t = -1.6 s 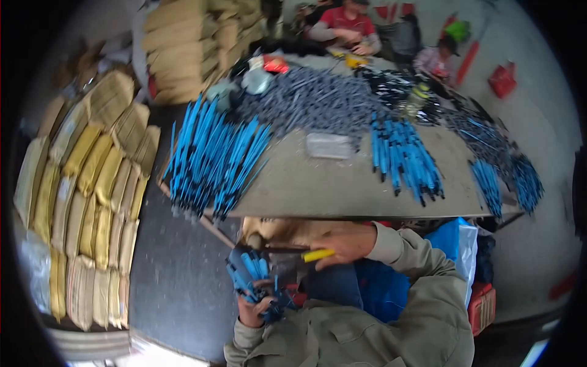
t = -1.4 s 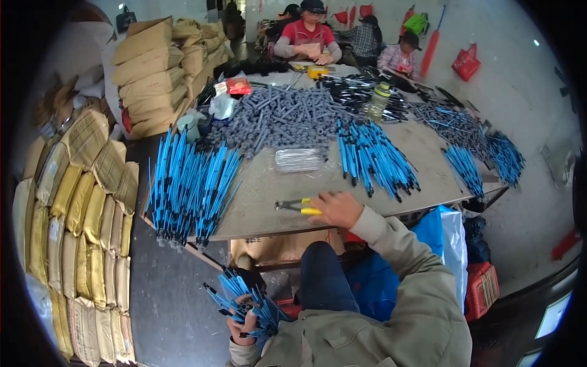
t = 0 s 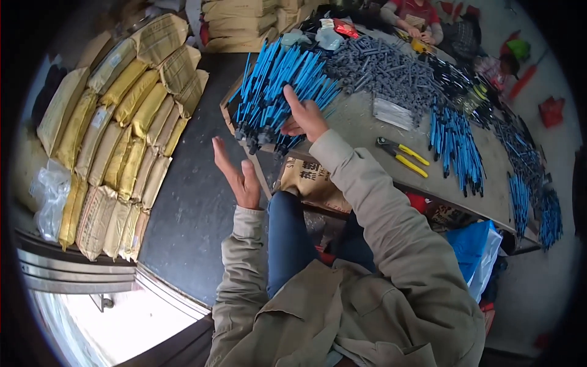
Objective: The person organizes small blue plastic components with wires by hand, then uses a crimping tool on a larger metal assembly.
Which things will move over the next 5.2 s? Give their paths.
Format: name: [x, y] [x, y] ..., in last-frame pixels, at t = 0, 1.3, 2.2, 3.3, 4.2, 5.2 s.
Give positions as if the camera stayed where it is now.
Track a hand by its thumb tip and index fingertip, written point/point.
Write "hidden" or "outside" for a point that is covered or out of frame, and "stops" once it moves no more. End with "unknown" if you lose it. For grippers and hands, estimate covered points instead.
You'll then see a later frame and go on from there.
bunch of blue ribs with black tips: hidden [427, 133] [404, 171] [361, 189] [364, 200] [358, 189]
left hand: [249, 157]/[215, 141] [342, 226]/[348, 217] [399, 141]/[402, 139] [368, 178]/[375, 177] [360, 177]/[368, 183] [346, 163]/[350, 165]
right hand: [290, 88]/[287, 112] [429, 123]/[433, 125] [407, 199]/[406, 195] [469, 190]/[472, 190] [426, 139]/[431, 143] [443, 165]/[444, 166]

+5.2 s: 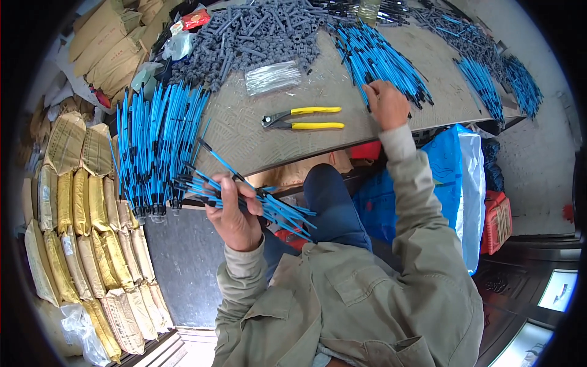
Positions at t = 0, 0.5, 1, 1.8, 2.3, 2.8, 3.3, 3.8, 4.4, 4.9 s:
bunch of blue ribs with black tips: [252, 200] [273, 203] [275, 199] [259, 203] [239, 191] [247, 190] [263, 199] [246, 208] [264, 197] [247, 199]
left hand: [222, 186]/[231, 179] [257, 184]/[277, 189] [266, 181]/[284, 187] [244, 183]/[265, 180] [205, 187]/[215, 162] [243, 179]/[242, 174] [259, 181]/[250, 172] [221, 203]/[226, 190] [257, 180]/[274, 176] [232, 190]/[242, 183]
right hand: [362, 93]/[365, 93] [373, 102]/[373, 99] [369, 122]/[363, 125] [375, 81]/[363, 75] [357, 199]/[344, 200] [317, 196]/[307, 180] [284, 211]/[291, 200] [354, 58]/[360, 59] [401, 142]/[401, 129] [332, 93]/[327, 89]

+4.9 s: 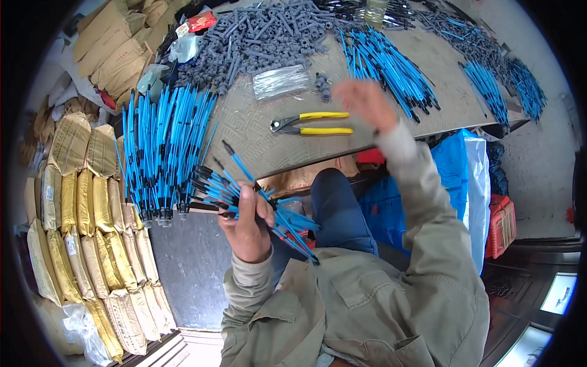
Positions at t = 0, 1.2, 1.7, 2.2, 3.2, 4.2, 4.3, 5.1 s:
bunch of blue ribs with black tips: [259, 204] [253, 175] [248, 179] [262, 196] [300, 195] [275, 217] [273, 215] [297, 200]
left hand: [244, 195]/[254, 187] [242, 153]/[243, 147] [234, 159]/[227, 155] [273, 191]/[270, 172] [319, 207]/[320, 195] [286, 227]/[286, 206] [283, 228]/[281, 203] [300, 194]/[308, 187]
right hand: [344, 99]/[339, 94] [306, 187]/[307, 183] [306, 196]/[313, 191] [299, 204]/[286, 187] [298, 183]/[295, 181] [375, 76]/[381, 72] [373, 78]/[380, 73] [453, 116]/[453, 116]

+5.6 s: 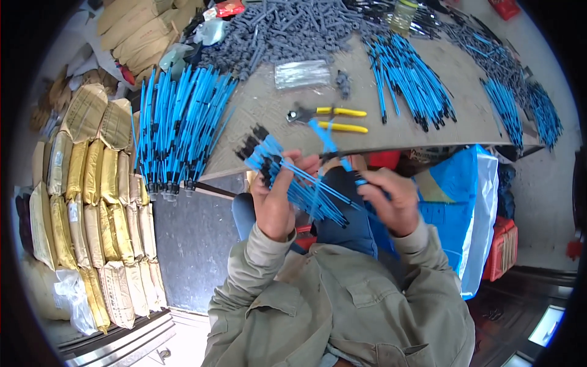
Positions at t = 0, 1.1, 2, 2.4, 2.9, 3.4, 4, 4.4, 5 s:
bunch of blue ribs with black tips: [295, 179] [269, 181] [263, 178] [272, 224] [280, 155] stops
left hand: [289, 162]/[296, 153] [286, 196]/[287, 176] [249, 156]/[277, 133] [309, 232]/[320, 193] [295, 170]/[302, 151] [291, 153]/[301, 144] [287, 154]/[298, 142] [292, 154]/[302, 141] [288, 151]/[300, 140]
right hand: [366, 188]/[365, 175] [336, 140]/[315, 126] [316, 223]/[277, 217] [312, 126]/[266, 140] [302, 65]/[304, 66] [316, 71]/[303, 72] [306, 58]/[310, 59] [296, 63]/[300, 61] [297, 67]/[304, 67]

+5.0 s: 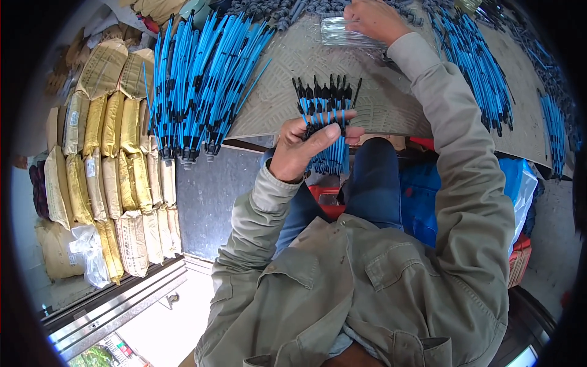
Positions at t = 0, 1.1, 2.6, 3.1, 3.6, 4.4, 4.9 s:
thin silver wire: hidden [350, 108] [326, 112] [326, 115] [327, 116] [321, 116] [316, 120]
left hand: [335, 128]/[349, 115] [325, 131]/[343, 119] [315, 125]/[336, 116] [305, 127]/[319, 134] [312, 131]/[323, 127] [296, 132]/[318, 121] [314, 168]/[334, 128]
right hand: [352, 25]/[359, 26] [387, 124]/[370, 104] [369, 119]/[349, 105] [366, 132]/[348, 113] [363, 131]/[350, 111] [356, 121]/[345, 110] [363, 137]/[336, 112]

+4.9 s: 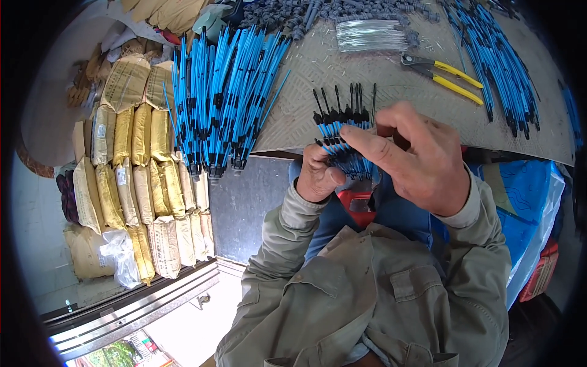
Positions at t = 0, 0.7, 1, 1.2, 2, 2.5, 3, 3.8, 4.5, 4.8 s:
thin silver wire: [334, 139] [339, 142] [346, 140] [350, 139] [342, 120] [330, 126] stops
thin silver wire: hidden hidden hidden hidden [369, 20] [373, 95] [368, 93] [367, 98] [362, 96] [360, 98]
left hand: [335, 186]/[356, 142] [348, 194]/[361, 146] [371, 166]/[370, 144] [371, 162]/[374, 148] [365, 152]/[370, 144] stops
right hand: [384, 154]/[353, 131] [379, 152]/[357, 133] [372, 95]/[362, 79] [363, 31]/[364, 28] [369, 20]/[368, 19] [385, 101]/[383, 91] [383, 100]/[377, 88] [371, 105]/[360, 100] [361, 101]/[359, 91] [358, 105]/[353, 96]

